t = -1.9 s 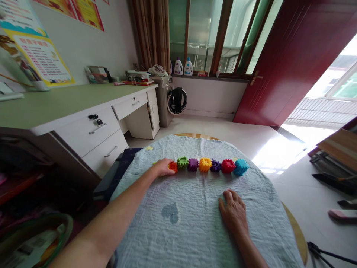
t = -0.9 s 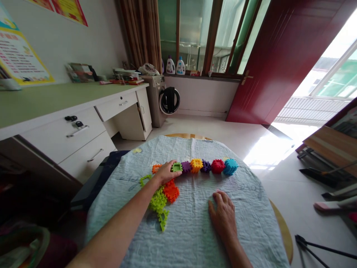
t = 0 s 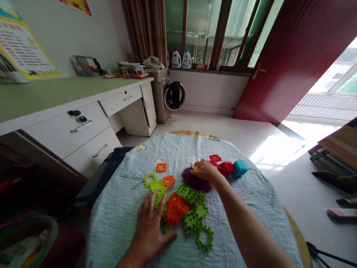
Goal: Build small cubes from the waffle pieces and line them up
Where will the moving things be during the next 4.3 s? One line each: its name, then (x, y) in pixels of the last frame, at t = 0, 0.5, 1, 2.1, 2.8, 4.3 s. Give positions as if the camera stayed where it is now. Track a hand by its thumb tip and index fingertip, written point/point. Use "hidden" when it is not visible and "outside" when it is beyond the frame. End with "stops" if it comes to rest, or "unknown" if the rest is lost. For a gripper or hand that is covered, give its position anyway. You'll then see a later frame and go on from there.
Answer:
stack of orange waffle pieces: (176, 208) (188, 199) (196, 204) hidden hidden hidden
stack of purple waffle pieces: (195, 180) (207, 200) hidden hidden hidden hidden
stack of yellow waffle pieces: (197, 168) (220, 204) (244, 214) hidden hidden hidden
stack of red waffle pieces: (226, 168) (226, 168) hidden (187, 185) hidden hidden
stack of blue waffle pieces: (240, 168) (240, 168) hidden (203, 205) (211, 210) hidden
pile of multicolored waffle pieces: hidden (201, 205) (207, 204) (196, 204) (196, 212) (188, 211)
left hand: (172, 229)/(168, 195) (184, 200)/(186, 180) (189, 227)/(183, 192) (187, 244)/(179, 198) (176, 217)/(170, 192) (165, 204)/(161, 187)
right hand: (191, 172)/(194, 169) (222, 189)/(216, 187) unknown

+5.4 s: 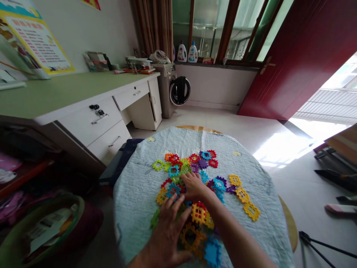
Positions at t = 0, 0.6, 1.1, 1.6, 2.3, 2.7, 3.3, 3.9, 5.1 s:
pile of multicolored waffle pieces: (194, 195) (195, 198) (191, 197) (193, 202) (194, 202) (189, 201) (183, 202) (188, 201) (191, 204)
left hand: (191, 247)/(188, 205) (177, 200)/(183, 191) (177, 164)/(174, 158) (182, 159)/(182, 157) (201, 234)/(204, 204) outside/(235, 263) (203, 246)/(205, 228) (169, 202)/(163, 185) (176, 186)/(178, 179)
right hand: (180, 196)/(181, 180) (209, 182)/(206, 177) (197, 158)/(201, 154) (206, 181)/(202, 178) (207, 182)/(205, 176) (237, 192)/(241, 187) (206, 200)/(202, 195) (188, 192)/(186, 186) (220, 208)/(220, 199)

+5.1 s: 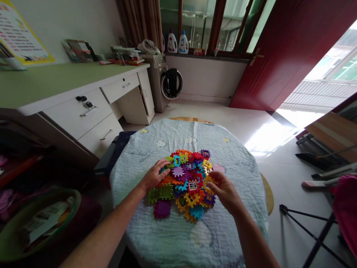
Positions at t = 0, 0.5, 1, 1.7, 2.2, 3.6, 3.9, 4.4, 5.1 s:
pile of multicolored waffle pieces: (183, 184) (183, 184) (184, 192) (182, 194) (185, 191) (185, 182) stops
left hand: (169, 170)/(171, 165) (160, 162)/(160, 159) (161, 164)/(162, 161) (160, 164)/(160, 158) (184, 240)/(184, 193) (184, 200)/(184, 181) (154, 170)/(151, 162) (153, 169)/(152, 167) (153, 169)/(152, 167)
right hand: (208, 183)/(209, 177) (202, 150)/(204, 148) (190, 165)/(190, 166) (185, 162)/(186, 150) (209, 229)/(215, 188) (205, 198)/(216, 181) (208, 197)/(215, 183) (213, 196)/(216, 183) (218, 196)/(219, 185)

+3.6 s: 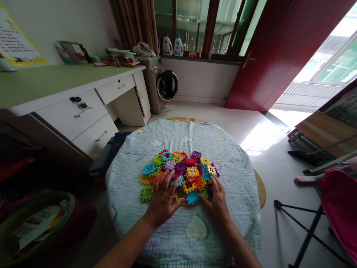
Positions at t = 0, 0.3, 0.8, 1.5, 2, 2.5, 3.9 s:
small bunch of yellow waffle pieces: (211, 168) (211, 168) (211, 168) (211, 168) (211, 168) (211, 167) (208, 155)
left hand: (180, 196)/(180, 178) (150, 169)/(147, 161) (149, 168)/(149, 166) stops
right hand: (201, 194)/(211, 177) (203, 193)/(210, 179) (208, 191)/(211, 179) (213, 191)/(214, 181) (213, 188)/(213, 183) (213, 174)/(209, 164) (209, 161)/(203, 154)

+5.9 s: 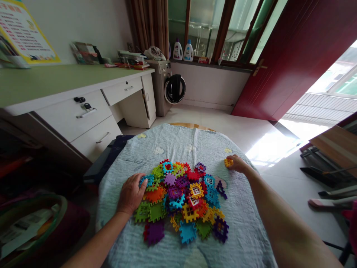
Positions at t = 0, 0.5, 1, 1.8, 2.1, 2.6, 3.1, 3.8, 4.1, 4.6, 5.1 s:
small bunch of lime green waffle pieces: hidden hidden hidden hidden hidden (174, 183) (180, 179) (189, 181) (188, 180) (183, 179) (168, 183)
right hand: (229, 167)/(226, 160) (227, 166)/(226, 155) (196, 168)/(195, 167) (159, 168)/(160, 161) (153, 186)/(157, 174) (179, 176)/(174, 173) (184, 178)/(181, 175) (193, 181)/(191, 176) (191, 183)/(189, 176) (180, 182)/(182, 175) (164, 188)/(168, 179)

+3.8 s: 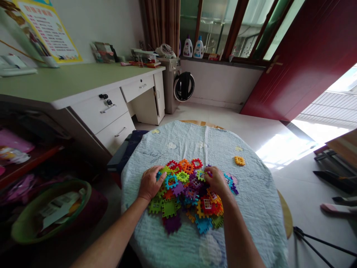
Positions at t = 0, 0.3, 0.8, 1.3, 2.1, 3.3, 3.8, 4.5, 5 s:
small bunch of lime green waffle pieces: (201, 175) (201, 174) (197, 173) (182, 175) (216, 161) (226, 156) (226, 157) stops
right hand: (206, 175)/(203, 171) (203, 177)/(201, 170) (194, 175)/(195, 169) (179, 179)/(182, 172) (218, 166)/(214, 156) (225, 162)/(222, 154) (229, 162)/(223, 153) (229, 163)/(223, 155) (240, 164)/(235, 153)

